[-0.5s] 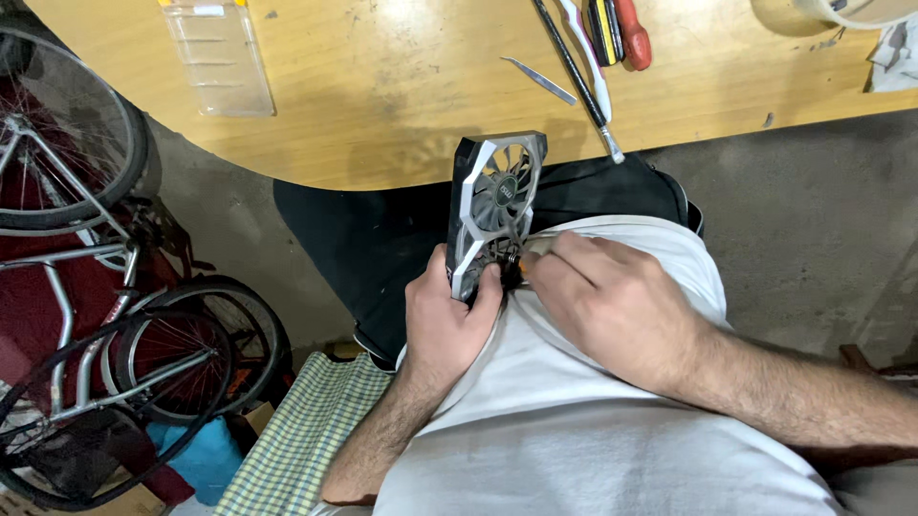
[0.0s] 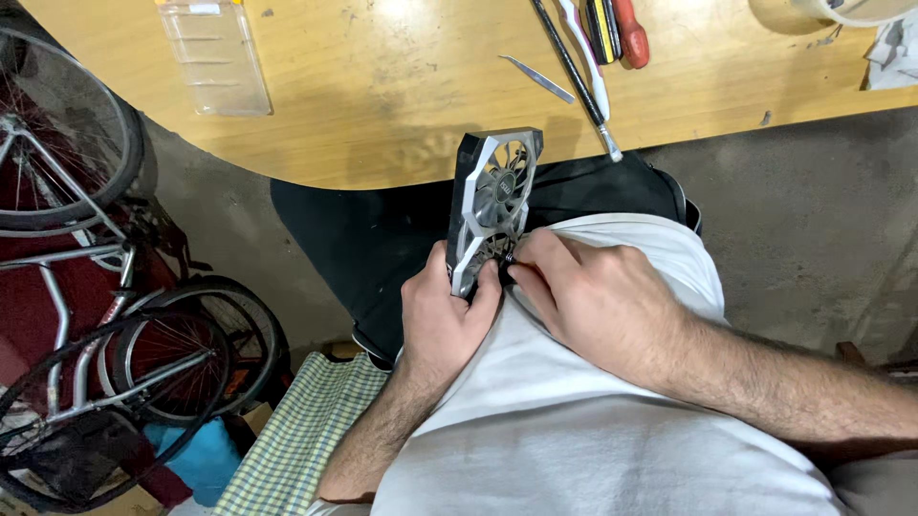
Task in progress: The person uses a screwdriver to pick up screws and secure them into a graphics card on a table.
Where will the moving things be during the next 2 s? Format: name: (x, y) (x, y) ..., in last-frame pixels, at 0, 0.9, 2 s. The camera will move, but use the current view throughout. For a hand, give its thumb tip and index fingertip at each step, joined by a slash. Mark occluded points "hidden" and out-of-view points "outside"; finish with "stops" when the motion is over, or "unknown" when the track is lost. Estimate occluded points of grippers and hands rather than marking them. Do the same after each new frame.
dual-fan graphics card: (493, 209) (492, 203) (457, 154)
small orange-handled screwdriver: (519, 258) (532, 263) (721, 16)
left hand: (488, 261)/(469, 260) (485, 258)/(474, 250) (377, 189)/(382, 176)
right hand: (527, 269)/(532, 261) (536, 260)/(529, 254) (537, 107)/(524, 108)

